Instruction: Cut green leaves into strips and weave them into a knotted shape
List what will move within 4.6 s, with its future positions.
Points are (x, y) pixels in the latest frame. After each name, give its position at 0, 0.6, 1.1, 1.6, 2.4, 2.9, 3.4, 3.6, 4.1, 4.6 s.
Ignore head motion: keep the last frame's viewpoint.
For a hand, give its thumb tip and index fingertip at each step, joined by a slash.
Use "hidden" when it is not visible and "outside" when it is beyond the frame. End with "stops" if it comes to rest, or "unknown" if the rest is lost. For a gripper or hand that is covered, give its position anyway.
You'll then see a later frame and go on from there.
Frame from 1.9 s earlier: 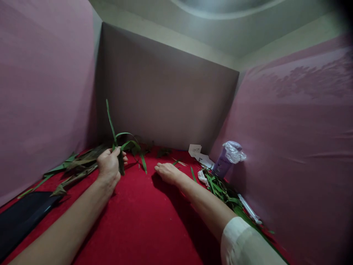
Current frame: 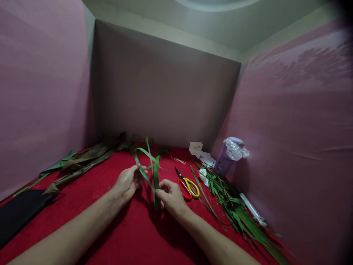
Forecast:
green leaf split into strips: (156, 185) (157, 183) (157, 181) (158, 183) (167, 186) (166, 190) stops
left hand: (141, 167)/(145, 167) (158, 177)/(156, 180) (159, 177)/(156, 180) (160, 180)/(157, 182) (167, 190)/(162, 193) (168, 189)/(163, 194) (167, 184)/(159, 193) stops
right hand: (158, 193)/(157, 193) (157, 186)/(158, 189) (159, 182)/(159, 187) (161, 182)/(160, 187) (178, 164)/(176, 163) (171, 173)/(172, 172) (169, 175)/(171, 176) stops

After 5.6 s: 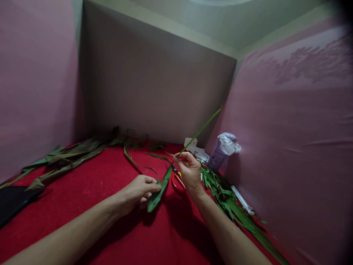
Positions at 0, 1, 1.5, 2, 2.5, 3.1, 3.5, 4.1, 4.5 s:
green leaf split into strips: (162, 185) (158, 186) (156, 186) (154, 186) (152, 181) (151, 173) (152, 169) stops
left hand: (164, 186)/(156, 192) (162, 182)/(159, 188) (162, 186)/(161, 188) (160, 182)/(159, 184) (158, 181)/(157, 180) (155, 175)/(150, 177) (159, 172)/(153, 174) (155, 171)/(154, 169) (155, 169)/(155, 168)
right hand: (177, 158)/(177, 158) (169, 171)/(160, 172) (165, 175)/(157, 176) (163, 181)/(153, 183) (157, 186)/(149, 189) (153, 190)/(145, 192) (151, 191)/(144, 192) (152, 190)/(148, 191) (153, 177)/(155, 179)

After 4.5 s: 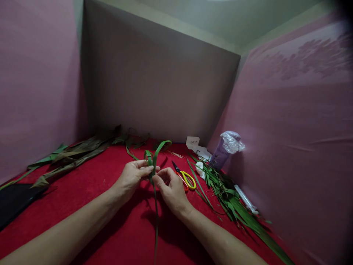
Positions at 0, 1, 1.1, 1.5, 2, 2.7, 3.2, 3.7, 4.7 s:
green leaf split into strips: (153, 169) (155, 174) (155, 175) (154, 173) (154, 175) (155, 174) (157, 173) (159, 173) (156, 171)
left hand: (157, 168)/(157, 167) (154, 161)/(152, 165) (154, 161)/(153, 167) (156, 165)/(153, 170) (158, 170)/(154, 171) (159, 169)/(154, 167) (160, 170)/(159, 167) (161, 173)/(159, 173) (158, 169)/(153, 170)
right hand: (155, 175)/(157, 178) (155, 182)/(157, 183) (156, 180)/(158, 183) (156, 178)/(157, 183) (154, 179)/(155, 183) (155, 182)/(155, 184) (157, 179)/(157, 185) (159, 177)/(158, 182) (155, 178)/(159, 188)

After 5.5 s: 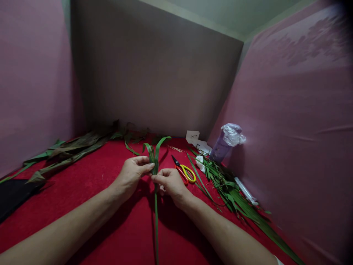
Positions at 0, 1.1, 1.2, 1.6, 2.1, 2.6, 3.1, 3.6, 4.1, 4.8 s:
right hand: (151, 177)/(158, 182) (155, 173)/(157, 178) (155, 173)/(157, 178) (155, 173)/(158, 178) (158, 173)/(155, 175) (153, 180)/(152, 176) (156, 176)/(154, 179) (159, 169)/(156, 173) (156, 169)/(157, 173) (160, 164)/(155, 172)

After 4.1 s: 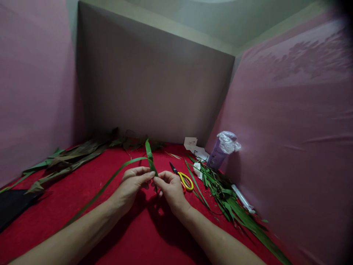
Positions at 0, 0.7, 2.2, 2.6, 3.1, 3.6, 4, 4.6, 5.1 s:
green leaf split into strips: (153, 170) (151, 172) (153, 171) (154, 170) (154, 171) (153, 174) (156, 176) stops
left hand: (155, 173)/(153, 175) (154, 170)/(152, 174) (156, 175)/(155, 175) (156, 173)/(154, 174) (156, 172)/(153, 175) (157, 175)/(152, 179) (160, 179)/(156, 185) (161, 181)/(157, 186) (160, 182)/(157, 188)
right hand: (154, 178)/(155, 182) (157, 173)/(153, 180) (155, 177)/(153, 182) (155, 178)/(154, 183) (153, 179)/(153, 184) (164, 171)/(164, 164) (169, 174)/(162, 174) (171, 165)/(167, 164) (169, 166)/(165, 165)

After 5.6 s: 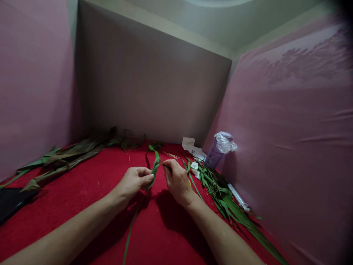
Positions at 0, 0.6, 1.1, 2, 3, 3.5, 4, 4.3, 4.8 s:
right hand: (167, 167)/(163, 166) (162, 170)/(158, 171) (161, 171)/(157, 171) (163, 172)/(159, 168) (159, 171)/(157, 169) (162, 167)/(161, 168) (162, 173)/(158, 167) (163, 172)/(159, 170) (168, 167)/(164, 169)

